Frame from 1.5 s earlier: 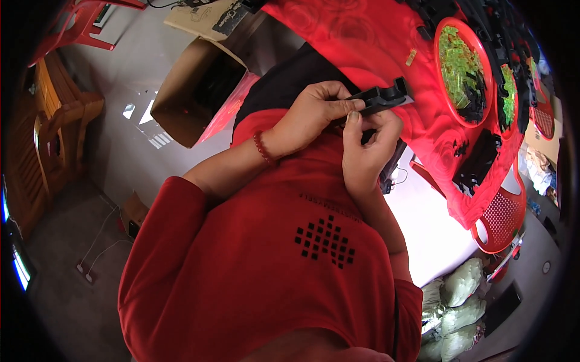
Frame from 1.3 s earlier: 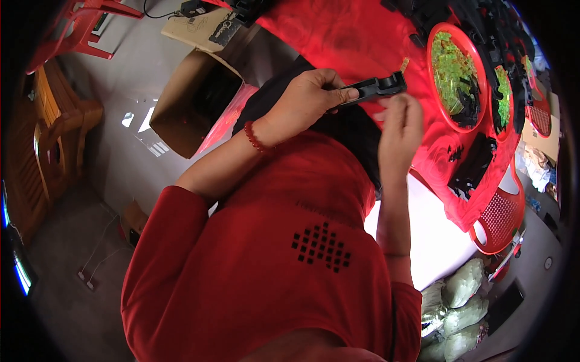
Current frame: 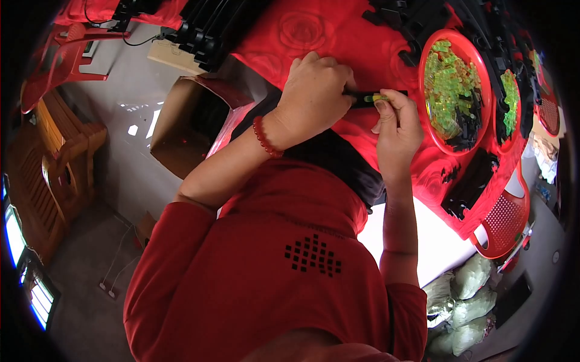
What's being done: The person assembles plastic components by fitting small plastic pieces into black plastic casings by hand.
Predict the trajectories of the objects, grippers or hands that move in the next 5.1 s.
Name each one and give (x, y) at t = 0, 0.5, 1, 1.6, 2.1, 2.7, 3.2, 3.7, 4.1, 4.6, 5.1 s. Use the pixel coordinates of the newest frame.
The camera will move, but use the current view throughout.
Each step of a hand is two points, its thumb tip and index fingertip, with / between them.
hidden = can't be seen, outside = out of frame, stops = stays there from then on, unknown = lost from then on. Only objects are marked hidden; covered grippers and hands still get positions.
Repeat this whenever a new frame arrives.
long black plastic casing: (360, 99) (361, 100) (359, 100) (359, 99) (357, 99) (362, 96) (365, 92) (348, 94) (338, 91) stops
small yellow-green plastic piece: (380, 98) (374, 99) (373, 98) (375, 98) (373, 96) (407, 114) (409, 131) (394, 115) (379, 109) stops
left hand: (347, 96)/(345, 88) (348, 96)/(343, 90) (346, 98)/(343, 91) (345, 95)/(342, 87) (347, 95)/(343, 86) (346, 94)/(343, 82) (342, 103)/(364, 106) (345, 108)/(354, 81) (328, 100)/(341, 79) stops
right hand: (380, 101)/(382, 92) (372, 102)/(375, 94) (370, 101)/(374, 92) (374, 99)/(379, 93) (368, 99)/(373, 92) (413, 120)/(418, 115) (417, 135)/(419, 130) (393, 120)/(399, 112) (375, 111)/(383, 105) (372, 111)/(377, 106) (371, 111)/(378, 106)

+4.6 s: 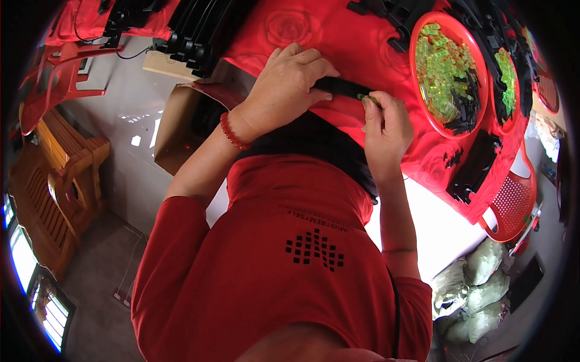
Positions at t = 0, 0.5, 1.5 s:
long black plastic casing: (330, 85) (331, 85) (344, 89)
small yellow-green plastic piece: (370, 99) (372, 98) (398, 99)
right hand: (366, 101)/(371, 95) (366, 101)/(373, 96) (401, 107)/(410, 99)

